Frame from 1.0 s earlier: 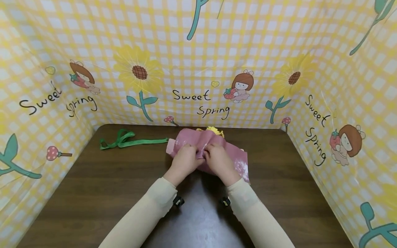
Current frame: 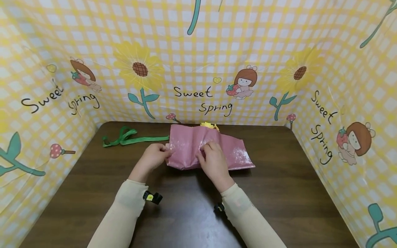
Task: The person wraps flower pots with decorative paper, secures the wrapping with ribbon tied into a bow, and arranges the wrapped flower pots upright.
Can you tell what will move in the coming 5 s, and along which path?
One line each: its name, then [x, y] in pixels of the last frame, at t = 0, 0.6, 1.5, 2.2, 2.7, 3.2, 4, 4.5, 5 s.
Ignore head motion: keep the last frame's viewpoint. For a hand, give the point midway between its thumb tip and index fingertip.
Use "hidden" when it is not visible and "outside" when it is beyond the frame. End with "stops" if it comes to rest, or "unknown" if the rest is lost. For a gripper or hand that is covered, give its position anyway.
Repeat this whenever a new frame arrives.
left hand: [165, 153] [160, 159] [187, 152] [194, 157] [196, 157] [196, 158] [194, 158] [193, 158] [193, 163]
right hand: [193, 151] [192, 151] [193, 151] [228, 140] [241, 150] [246, 142] [197, 152] [198, 152] [196, 149]

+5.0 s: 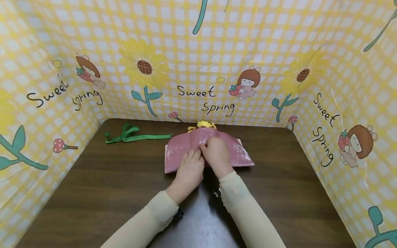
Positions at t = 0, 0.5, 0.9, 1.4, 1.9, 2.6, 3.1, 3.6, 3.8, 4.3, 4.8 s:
left hand: [194, 161] [165, 160] [156, 167] [162, 162] [167, 159] [166, 161] [166, 159] [168, 155] [168, 155] stops
right hand: [198, 148] [194, 147] stops

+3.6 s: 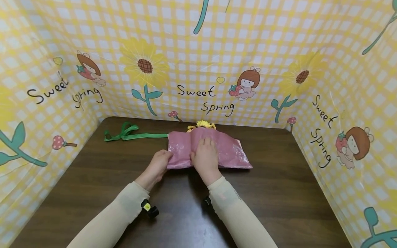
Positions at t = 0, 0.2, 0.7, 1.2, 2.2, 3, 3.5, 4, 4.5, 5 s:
left hand: [167, 154] [167, 153] [165, 152] [166, 150] [174, 148] [178, 149] [181, 149] [184, 149] [189, 148] [194, 154]
right hand: [190, 147] [192, 145] [189, 149] [191, 148] [192, 146] [192, 147] [191, 146] [192, 147] [194, 147] [199, 146]

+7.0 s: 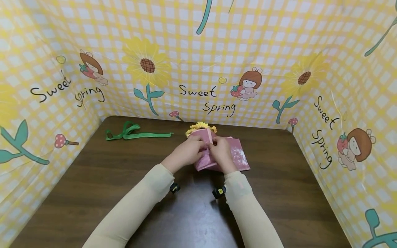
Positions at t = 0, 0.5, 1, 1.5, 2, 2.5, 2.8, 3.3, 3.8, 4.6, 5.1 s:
right hand: [202, 141] [201, 143] [201, 145] [233, 148] [236, 157] [237, 160] [237, 159] [236, 158] [236, 150] [225, 140] [213, 136]

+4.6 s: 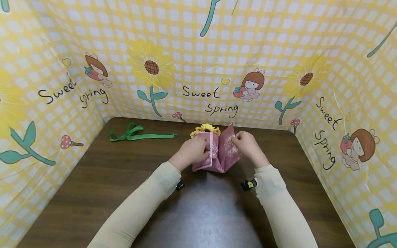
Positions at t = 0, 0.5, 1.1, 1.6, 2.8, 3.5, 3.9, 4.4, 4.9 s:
pink wrapping paper: [216, 152] [213, 152] [207, 153] [207, 153] [221, 154] stops
right hand: [228, 140] [216, 137] [202, 138] [203, 138] [239, 157] [239, 160] stops

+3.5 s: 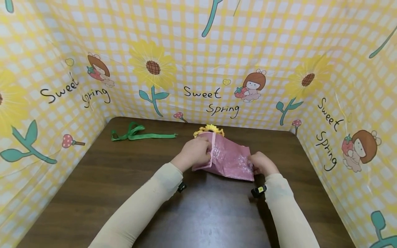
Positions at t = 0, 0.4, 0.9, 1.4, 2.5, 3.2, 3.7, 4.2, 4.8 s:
pink wrapping paper: [223, 156] [223, 157] [221, 156] [221, 156] [220, 155] [217, 153] [212, 154] [208, 154] [207, 155]
right hand: [240, 160] [238, 162] [237, 162] [239, 161] [238, 149] [227, 142] [214, 138] [206, 137] [203, 137]

